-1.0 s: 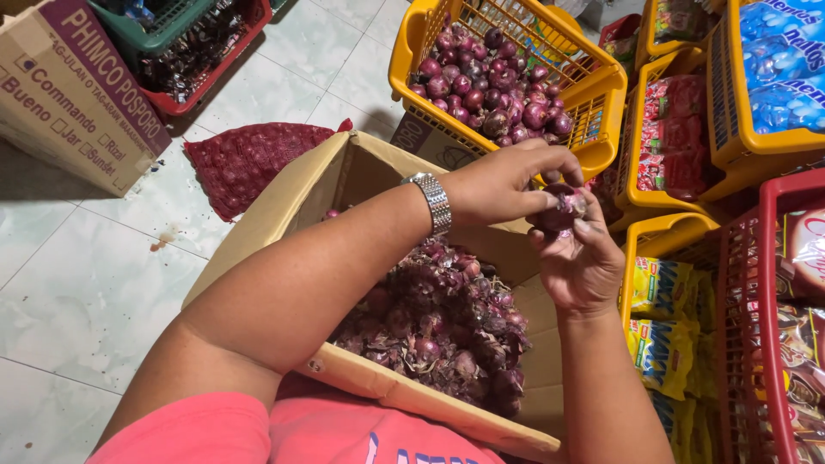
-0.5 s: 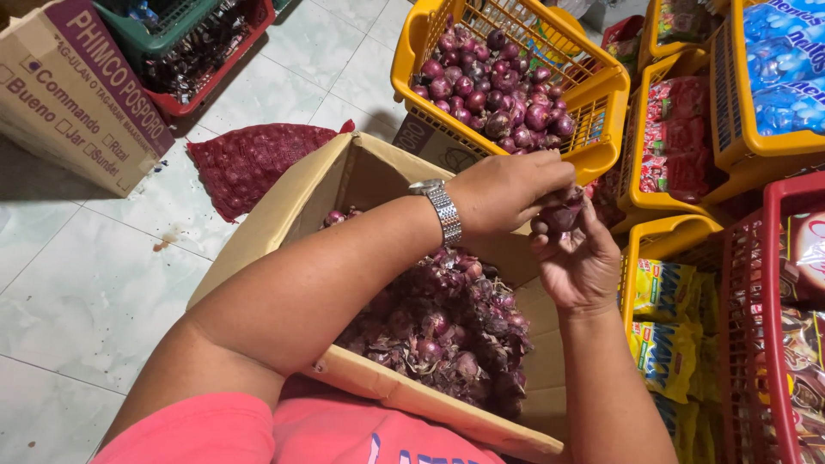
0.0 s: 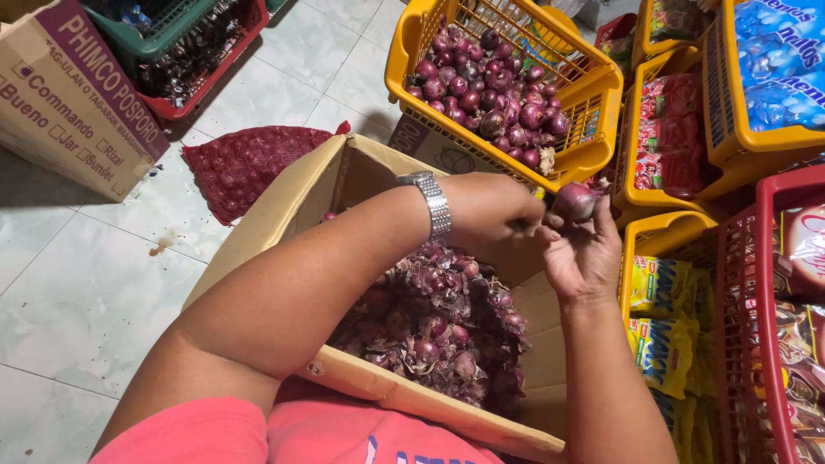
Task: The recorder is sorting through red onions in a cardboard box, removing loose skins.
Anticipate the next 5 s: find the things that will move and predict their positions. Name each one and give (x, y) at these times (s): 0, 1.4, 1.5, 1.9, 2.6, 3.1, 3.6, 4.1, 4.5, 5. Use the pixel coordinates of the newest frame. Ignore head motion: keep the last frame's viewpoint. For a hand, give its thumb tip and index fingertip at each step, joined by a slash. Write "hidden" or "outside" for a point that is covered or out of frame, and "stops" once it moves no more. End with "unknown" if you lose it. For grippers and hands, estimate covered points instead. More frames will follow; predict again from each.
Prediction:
red onion: (575, 202) (540, 215) (541, 210) (538, 196) (551, 189) (537, 197) (526, 214) stops
left hand: (536, 238)/(532, 228) (528, 227)/(560, 195) (531, 223)/(556, 190) (539, 214)/(563, 178) (541, 194)/(574, 158) (534, 196)/(564, 163) (529, 226)/(551, 200) (526, 233)/(549, 211) (529, 232)/(552, 210) (534, 229)/(555, 204)
right hand: (611, 197)/(580, 190) (553, 230)/(550, 191) (554, 229)/(555, 190) (546, 216)/(560, 192) (540, 246)/(534, 241) (569, 216)/(562, 203) (553, 223)/(554, 212) (541, 229)/(546, 219) (547, 221)/(553, 217) (551, 222)/(553, 210)

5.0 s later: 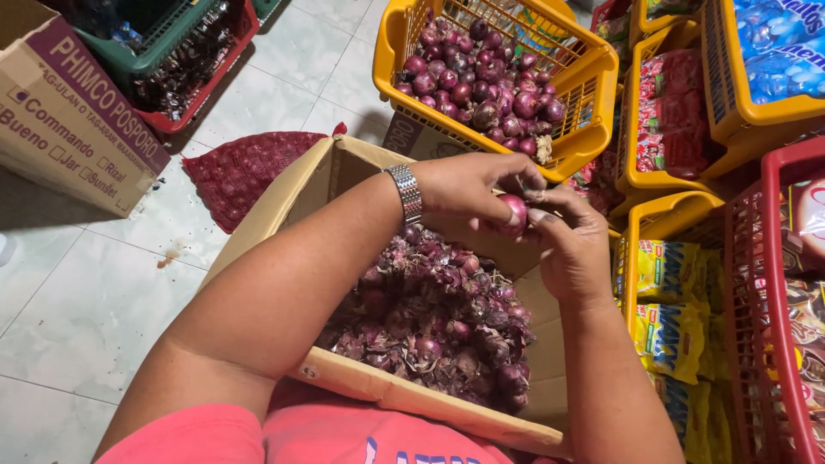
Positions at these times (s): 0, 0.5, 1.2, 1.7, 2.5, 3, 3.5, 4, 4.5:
red onion: (512, 213) (541, 203) (538, 194) (537, 187) (538, 193) (544, 200) (534, 206) (530, 206) (547, 197)
left hand: (519, 222)/(540, 195) (526, 228)/(546, 180) (539, 183)/(553, 177) (534, 174)/(551, 166) (539, 184)/(552, 171) (530, 197)/(536, 177) (529, 196)/(525, 185) (527, 196)/(524, 183) (517, 180)/(527, 161)
right hand: (537, 213)/(538, 201) (571, 193)/(575, 195) (570, 192)/(567, 198) (562, 203)/(569, 169) (523, 216)/(565, 183) (518, 210)/(551, 177) (513, 216)/(536, 184) (512, 217)/(535, 185) (525, 213)/(567, 182)

